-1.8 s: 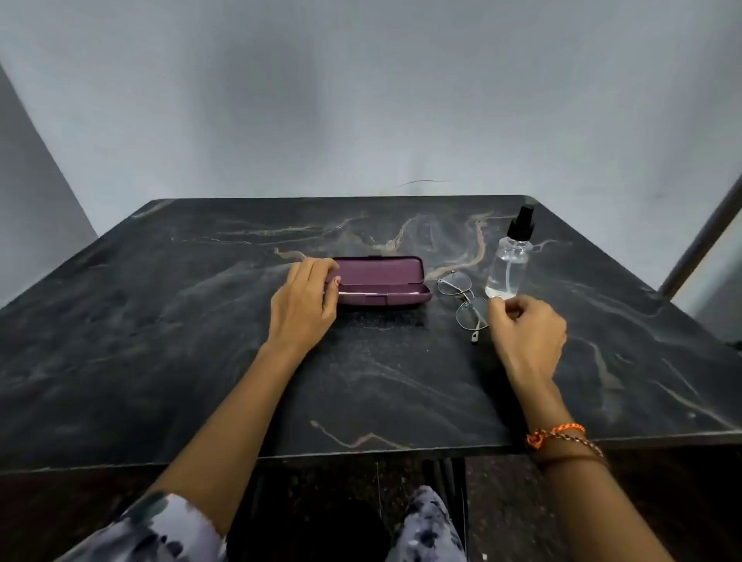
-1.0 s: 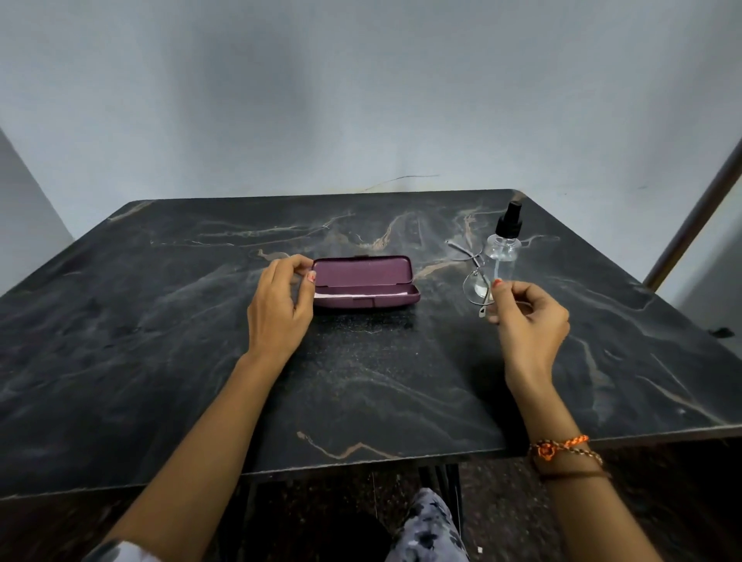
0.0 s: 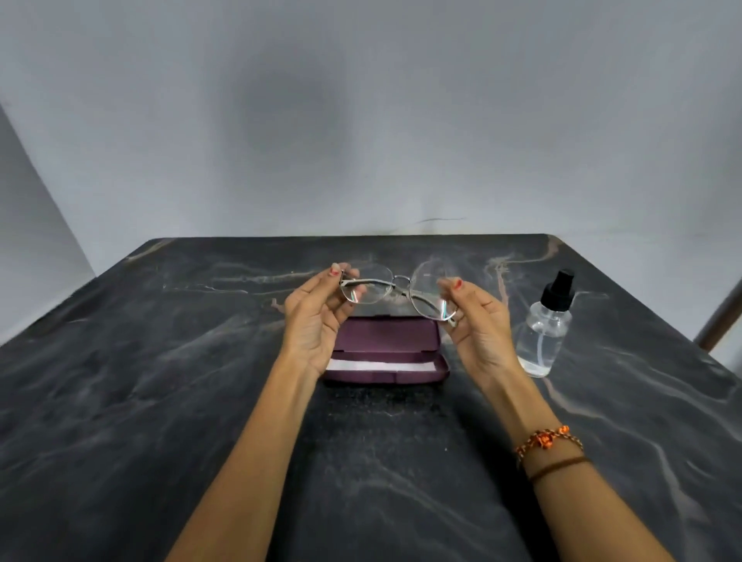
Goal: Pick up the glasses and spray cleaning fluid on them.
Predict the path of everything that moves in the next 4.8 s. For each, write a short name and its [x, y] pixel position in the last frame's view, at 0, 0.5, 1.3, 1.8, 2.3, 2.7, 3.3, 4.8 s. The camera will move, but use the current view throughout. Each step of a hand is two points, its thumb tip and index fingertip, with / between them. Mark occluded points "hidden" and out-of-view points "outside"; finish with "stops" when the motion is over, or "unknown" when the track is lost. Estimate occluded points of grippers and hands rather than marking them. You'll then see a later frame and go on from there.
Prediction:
metal-framed eyeglasses: [400, 287] [397, 280] [422, 276] [440, 274] [466, 213] [482, 243] [489, 253] [485, 248]
clear spray bottle with black nozzle: [545, 329] [545, 329] [545, 329] [545, 329] [545, 329] [549, 315] [524, 311] [558, 313]
left hand: [341, 271]/[351, 268] [336, 276]/[334, 276] [349, 267]/[346, 248] [364, 275]/[356, 254] [402, 231]/[392, 209] [418, 247]/[415, 235] [429, 254]/[428, 247] [423, 249]/[420, 241]
right hand: [453, 285]/[442, 285] [463, 281]/[450, 281] [491, 266]/[482, 259] [510, 263]/[506, 245] [504, 314]/[558, 258] [520, 308]/[560, 245] [494, 305]/[521, 238] [534, 299]/[572, 247]

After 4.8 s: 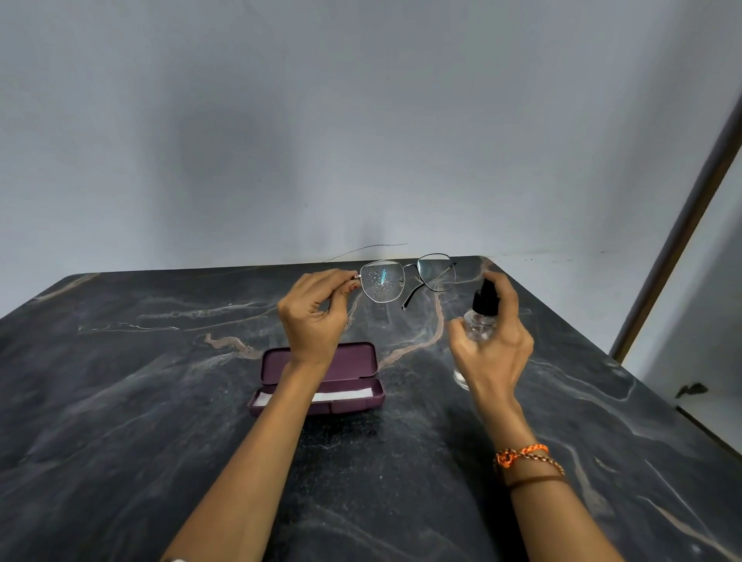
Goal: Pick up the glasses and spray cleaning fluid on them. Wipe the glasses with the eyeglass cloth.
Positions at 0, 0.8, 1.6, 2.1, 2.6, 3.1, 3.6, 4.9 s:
metal-framed eyeglasses: [410, 273] [402, 269] [336, 250] [289, 246] [276, 250] [278, 253] [264, 243] [358, 280]
white eyeglass cloth: [322, 395] [322, 395] [322, 395] [322, 395] [322, 395] [322, 403] [327, 368] [413, 307]
left hand: [352, 277]/[349, 270] [341, 278]/[339, 268] [275, 255]/[261, 243] [226, 255]/[222, 248] [216, 259]/[210, 253] [217, 257]/[211, 253] [201, 252]/[195, 247] [299, 276]/[296, 270]
right hand: [458, 319]/[484, 271] [448, 328]/[497, 276] [409, 327]/[426, 299] [352, 368]/[356, 367] [349, 388]/[361, 377] [354, 389]/[359, 386] [345, 336]/[345, 354] [418, 310]/[405, 279]

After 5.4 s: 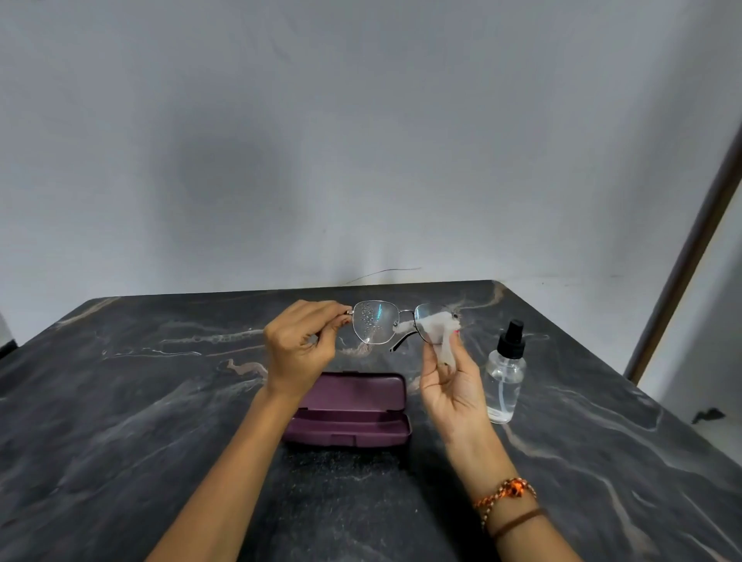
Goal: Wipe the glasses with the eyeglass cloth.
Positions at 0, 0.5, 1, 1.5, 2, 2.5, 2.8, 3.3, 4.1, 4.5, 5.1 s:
metal-framed eyeglasses: [407, 319] [420, 345] [404, 328] [398, 330] [405, 320] [409, 332] [407, 339] [401, 342] [416, 341] stops
white eyeglass cloth: [438, 331] [437, 342] [425, 325] [425, 333] [433, 324] [432, 333] [435, 331] [423, 337] [446, 319] stops
left hand: [348, 308]/[346, 310] [368, 330]/[368, 332] [345, 315]/[347, 317] [341, 312]/[342, 312] [342, 309]/[343, 304] [349, 321]/[348, 321] [348, 336]/[346, 332] [342, 332]/[342, 328] [352, 343]/[354, 343] [345, 340]/[347, 341] [343, 335]/[344, 338]
right hand: [437, 327]/[436, 324] [459, 329]/[434, 329] [433, 323]/[425, 310] [427, 336]/[425, 318] [436, 328]/[436, 314] [423, 337]/[436, 317] [432, 332]/[435, 317] [420, 341]/[418, 330] [435, 317]/[440, 310] stops

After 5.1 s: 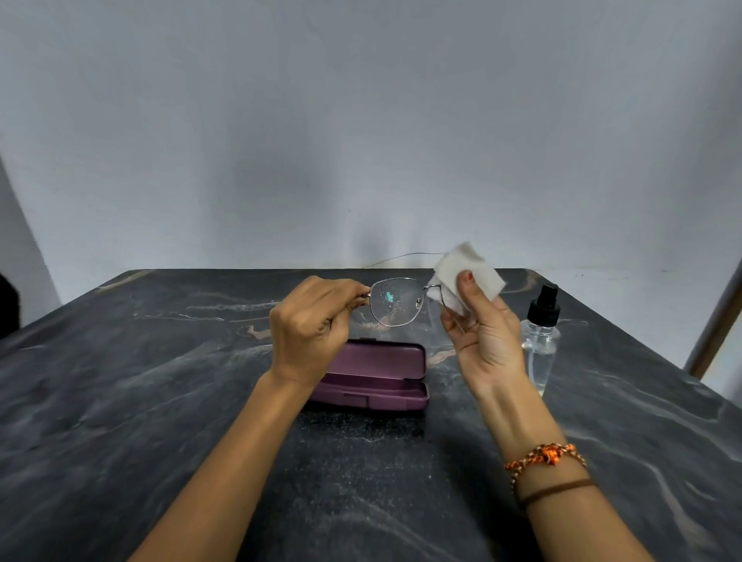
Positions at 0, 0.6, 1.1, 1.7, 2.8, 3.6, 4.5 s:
metal-framed eyeglasses: [431, 297] [427, 296] [428, 302] [417, 291] [424, 295] [421, 292] [427, 296]
white eyeglass cloth: [466, 279] [463, 281] [459, 283] [445, 294] [459, 290] stops
right hand: [455, 277]/[461, 270] [448, 285]/[461, 267] [443, 284]/[454, 275] [427, 301]/[443, 270] [438, 293]/[454, 274] stops

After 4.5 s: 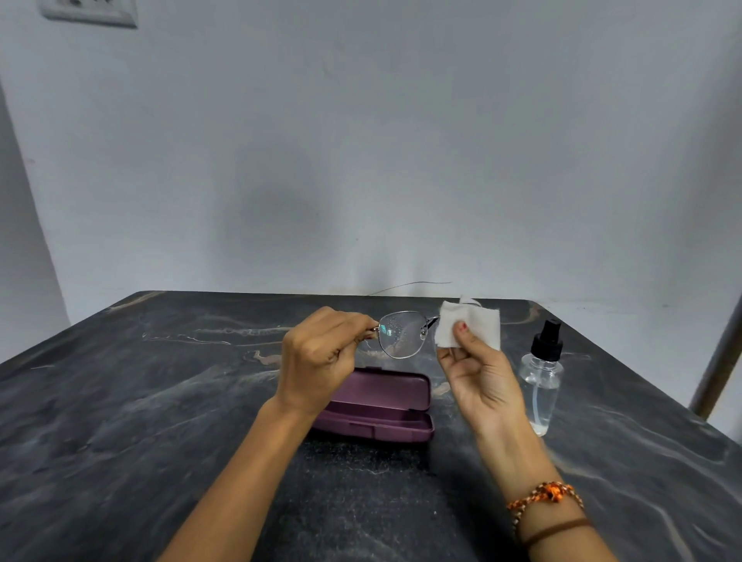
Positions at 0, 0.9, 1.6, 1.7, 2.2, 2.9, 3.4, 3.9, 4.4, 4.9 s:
metal-framed eyeglasses: [434, 328] [410, 316] [400, 297] [398, 296] [387, 281] [398, 293] [421, 303] [423, 305] [427, 317] [442, 310]
white eyeglass cloth: [468, 324] [457, 324] [466, 320] [463, 320] [455, 320] [406, 328] [400, 326] [403, 329] [400, 321] [416, 318]
left hand: [363, 326]/[370, 327] [341, 314]/[344, 311] [335, 300]/[329, 288] [332, 299]/[328, 289] [330, 294]/[324, 287] [344, 298]/[342, 299] [357, 301]/[358, 303] [359, 305]/[358, 306] [362, 312]/[366, 313] [376, 307]/[375, 308]
right hand: [447, 326]/[459, 310] [456, 317]/[450, 314] [465, 313]/[458, 309] [464, 313]/[458, 309] [458, 316]/[448, 313] [436, 313]/[392, 308] [428, 311]/[386, 307] [414, 320]/[420, 315] [408, 323]/[413, 308] [416, 321]/[451, 342]

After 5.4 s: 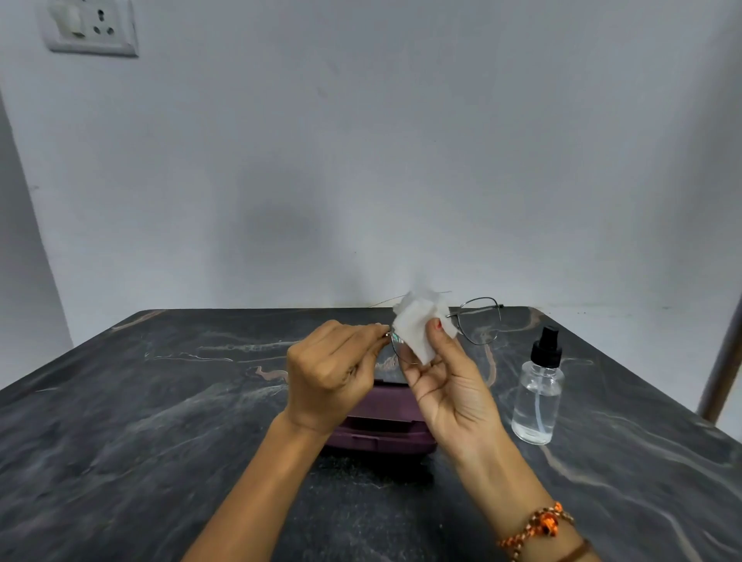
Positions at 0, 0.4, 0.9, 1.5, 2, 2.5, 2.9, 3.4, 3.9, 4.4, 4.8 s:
white eyeglass cloth: [423, 321] [421, 327] [418, 326] [419, 335] [406, 347] [426, 339] [415, 340] [424, 349] [417, 342] [412, 353] [421, 350]
left hand: [381, 327]/[380, 327] [381, 329]/[383, 330] [378, 330]/[381, 331] [370, 333]/[376, 341] [352, 332]/[372, 332] [380, 333]/[383, 338] [365, 339]/[379, 343] [378, 334]/[379, 334] [377, 337]/[385, 345] [356, 340]/[371, 341] [363, 344]/[380, 347]
right hand: [425, 325]/[418, 309] [428, 319]/[405, 314] [427, 322]/[413, 313] [417, 328]/[402, 322] [399, 352]/[391, 325] [414, 335]/[419, 315] [405, 337]/[398, 325] [409, 340]/[412, 344] [407, 338]/[403, 323] [397, 344]/[397, 331] [405, 348]/[410, 318]

